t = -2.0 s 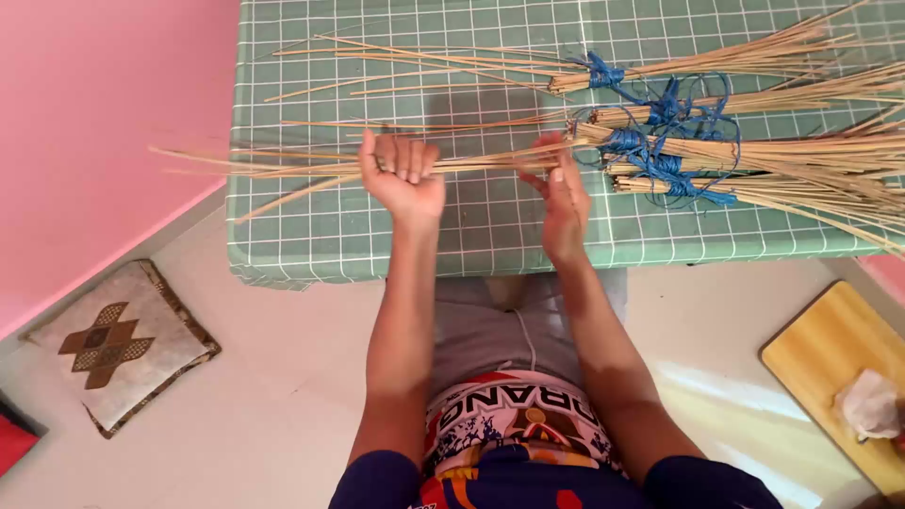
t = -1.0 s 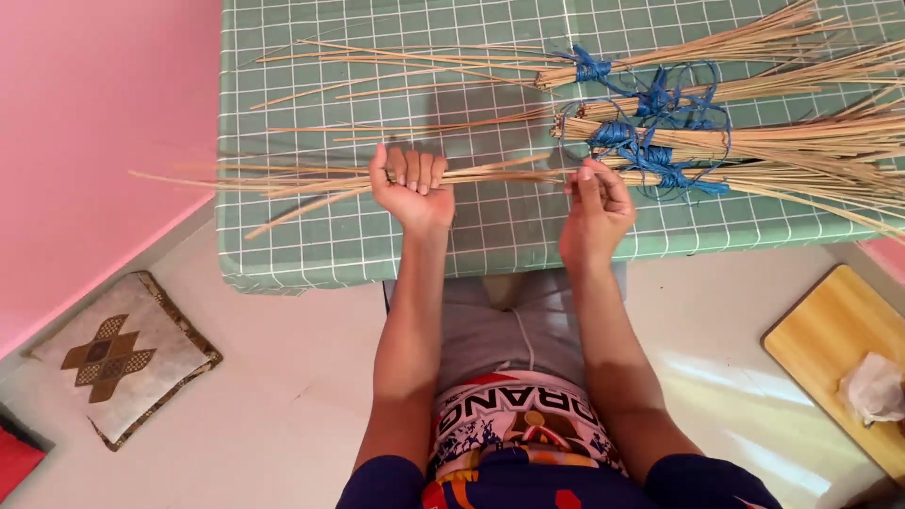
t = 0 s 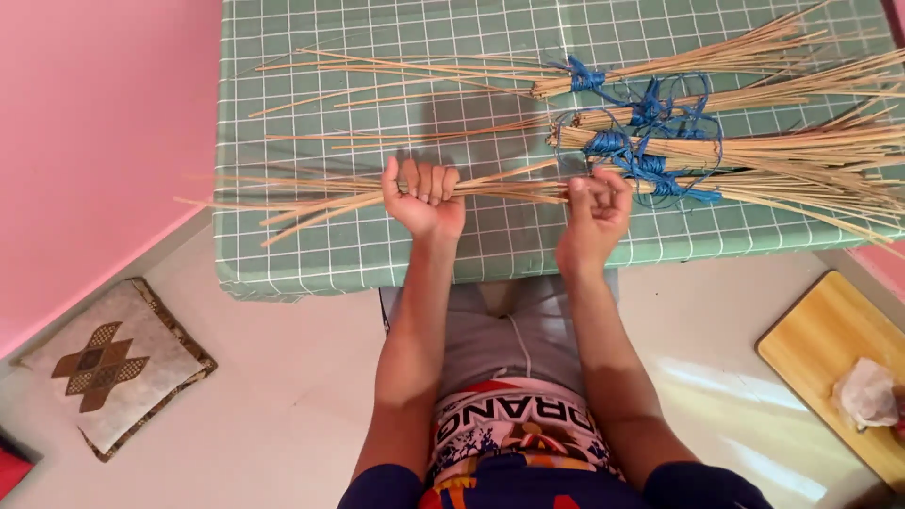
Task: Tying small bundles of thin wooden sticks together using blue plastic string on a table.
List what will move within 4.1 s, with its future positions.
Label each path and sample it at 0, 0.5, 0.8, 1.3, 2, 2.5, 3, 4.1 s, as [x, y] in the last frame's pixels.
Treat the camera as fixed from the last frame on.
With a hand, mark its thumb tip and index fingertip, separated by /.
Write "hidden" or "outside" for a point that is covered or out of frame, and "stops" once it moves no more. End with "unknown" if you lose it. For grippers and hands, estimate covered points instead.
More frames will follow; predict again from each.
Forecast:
bundle of thin wooden sticks: [413, 189] [415, 195] [415, 197] [411, 188] [390, 190] [390, 191] [392, 193] [380, 197]
few thin wooden sticks: [417, 137] [417, 137] [417, 137] [417, 137] [407, 137] [389, 103] hidden hidden
left hand: [387, 158]/[406, 197] [397, 162]/[413, 200] [391, 163]/[415, 202] [424, 151]/[469, 187] [396, 161]/[463, 157] [403, 162]/[457, 153] [414, 158]/[465, 167] [416, 160]/[448, 195]
right hand: [581, 182]/[602, 174] [572, 185]/[573, 178] [561, 194]/[570, 170] [575, 168]/[593, 151] [528, 126]/[520, 120] [534, 108]/[524, 111] [497, 168]/[500, 167] [504, 90]/[504, 59]

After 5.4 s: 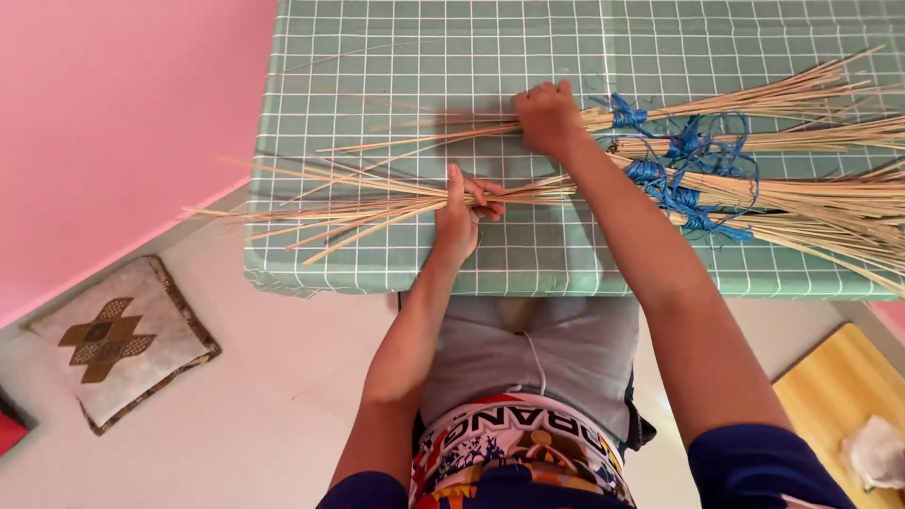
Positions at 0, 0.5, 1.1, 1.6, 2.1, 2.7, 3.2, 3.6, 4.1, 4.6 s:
bundle of thin wooden sticks: [413, 202] [412, 200] [411, 202] [402, 201] [407, 202] [410, 199] [410, 193] [408, 186] [414, 169] [407, 156]
small bunch of thin wooden sticks: [450, 131] [451, 144] [456, 161] [452, 163] [455, 166] [431, 119] [412, 165] hidden hidden hidden
left hand: [447, 170]/[476, 203] [447, 169]/[477, 201] [444, 168]/[478, 203] [441, 164]/[477, 201] [443, 165]/[478, 203] [449, 166]/[479, 202] [464, 174]/[487, 162] [441, 161]/[476, 181] [442, 142]/[477, 171] [398, 136]/[430, 166]
right hand: [534, 117]/[530, 108] [537, 132]/[538, 129] [532, 139]/[526, 128] [528, 168]/[522, 158] [531, 166]/[521, 150] [528, 124]/[526, 119] [514, 200]/[517, 195] [530, 186]/[538, 161] [624, 201]/[616, 176] [594, 201]/[590, 184]

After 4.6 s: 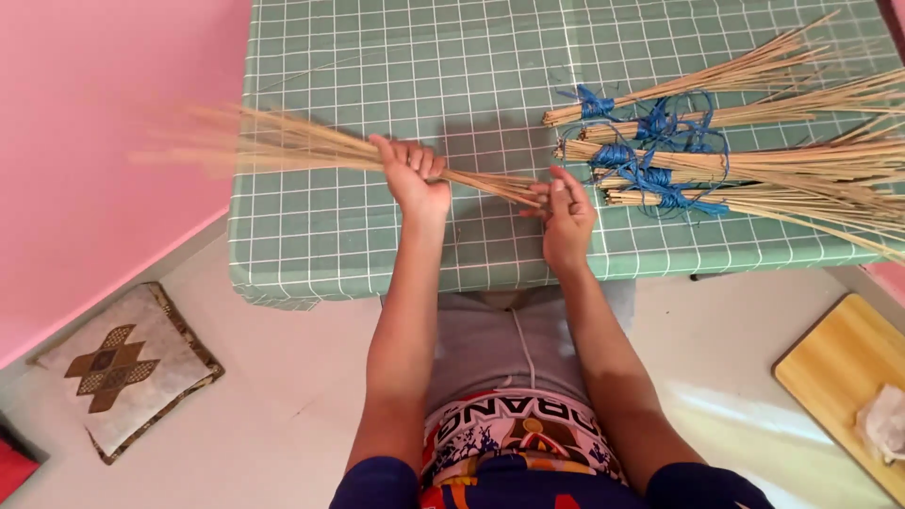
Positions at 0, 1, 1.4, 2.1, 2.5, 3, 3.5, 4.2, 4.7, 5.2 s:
bundle of thin wooden sticks: [375, 156] [389, 173] [395, 174] [394, 175] [392, 175] [392, 169] stops
left hand: [364, 136]/[398, 163] [393, 143]/[414, 177] [393, 144]/[418, 183] [386, 148]/[418, 185] [386, 147]/[418, 183] [398, 135]/[422, 174] [398, 133]/[425, 172] [386, 139]/[419, 173] [382, 143]/[414, 178] [390, 139]/[424, 178]
right hand: [562, 184]/[557, 168] [547, 191]/[553, 174] [542, 187]/[565, 166] [551, 183]/[557, 183] [563, 181]/[566, 175] [517, 198]/[528, 195] [527, 186]/[539, 179] [542, 189]/[546, 188] [536, 191]/[562, 168] [531, 194]/[555, 179]

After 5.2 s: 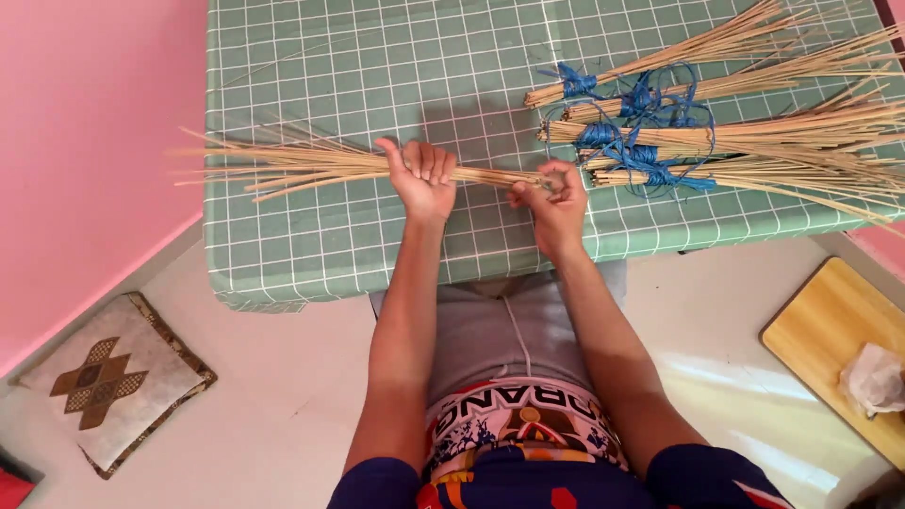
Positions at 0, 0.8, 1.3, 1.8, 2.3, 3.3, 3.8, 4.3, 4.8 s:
bundle of thin wooden sticks: [379, 165] [375, 157] [346, 186] [421, 165] [511, 195] [502, 192] [440, 232] [468, 167] [402, 169]
left hand: [371, 138]/[409, 176] [388, 122]/[451, 146] [449, 164]/[491, 200] [510, 189]/[517, 198] [307, 185]/[313, 178] [263, 223]/[274, 222] [317, 217]/[338, 232] [416, 176]/[429, 196] [425, 139]/[460, 166]
right hand: [519, 186]/[542, 169] [552, 148]/[569, 139] [475, 230]/[481, 185] [542, 249]/[503, 215] [572, 302]/[547, 243] [577, 292]/[553, 243] [541, 296]/[515, 283] [554, 241]/[531, 203] [511, 192]/[472, 185]

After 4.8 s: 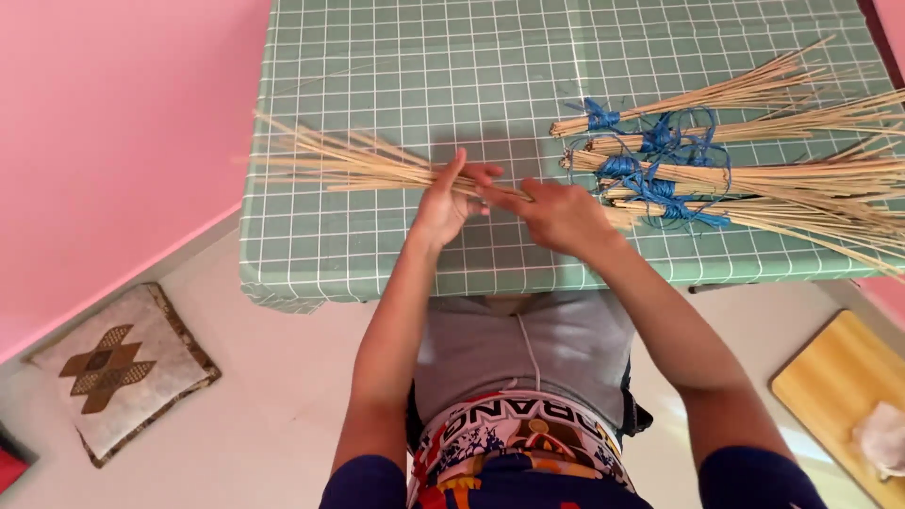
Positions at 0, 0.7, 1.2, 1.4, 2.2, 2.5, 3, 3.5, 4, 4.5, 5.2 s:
bundle of thin wooden sticks: [431, 175] [420, 181] [422, 181] [418, 183] [422, 185] [427, 188] [457, 188] [363, 177] [477, 197] [464, 187] [389, 162]
blue plastic string: [687, 146] [683, 135] [663, 132] [702, 67] [605, 78] [641, 73] [678, 83] [639, 115] [563, 107] [551, 122] [523, 175]
left hand: [455, 149]/[486, 178] [423, 152]/[459, 171] [424, 156]/[455, 175] [422, 157]/[454, 176] [427, 158]/[458, 178] [426, 159]/[459, 179] [412, 157]/[455, 181] [321, 167]/[370, 158] [445, 161]/[493, 189] [464, 147]/[506, 184] [424, 140]/[447, 184]
right hand: [534, 206]/[497, 196] [695, 158]/[691, 130] [673, 132]/[667, 129] [734, 27]/[733, 22] [642, 27]/[653, 10] [670, 46]/[672, 38] [690, 100]/[687, 86] [747, 133]/[744, 141] [602, 142]/[606, 125] [532, 182]/[527, 207] [592, 145]/[592, 148]

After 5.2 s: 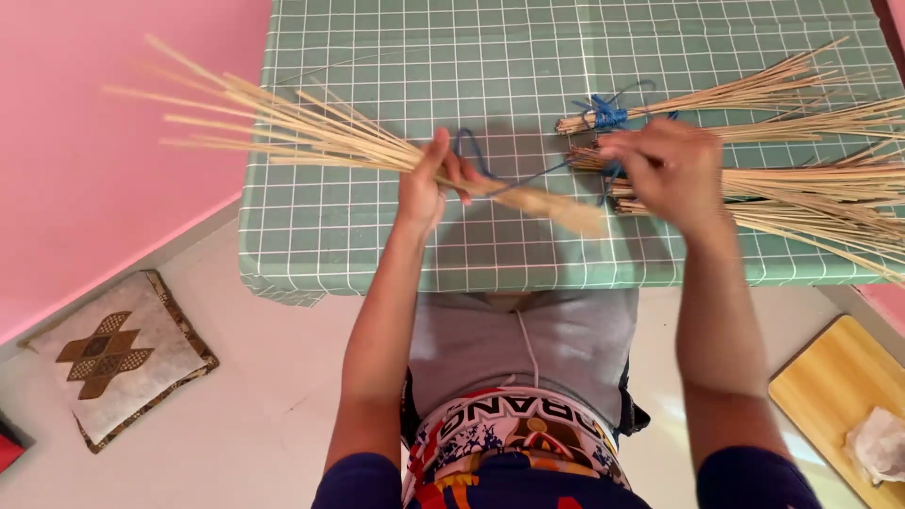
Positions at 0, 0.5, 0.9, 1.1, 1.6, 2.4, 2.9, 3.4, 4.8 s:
bundle of thin wooden sticks: [396, 156] [393, 149] [366, 151] [347, 165] [341, 172] [383, 183] [368, 175] stops
blue plastic string: [534, 173] [449, 129] [443, 117] [452, 136] [466, 139] [467, 158] [479, 166] [454, 156] [480, 171]
left hand: [432, 133]/[454, 179] [348, 121]/[391, 150] [328, 126]/[376, 149] [351, 122]/[394, 151] [341, 137]/[375, 158] [414, 146]/[447, 186] [358, 138]/[402, 163] [357, 141]/[400, 169] [341, 149]/[378, 172]
right hand: [605, 144]/[604, 147] [563, 169]/[559, 174] [589, 165]/[594, 174] [590, 167]/[602, 167] [699, 134]/[714, 113] [538, 169]/[541, 166] [582, 194]/[577, 197] [588, 186]/[590, 164] [709, 176]/[718, 155]

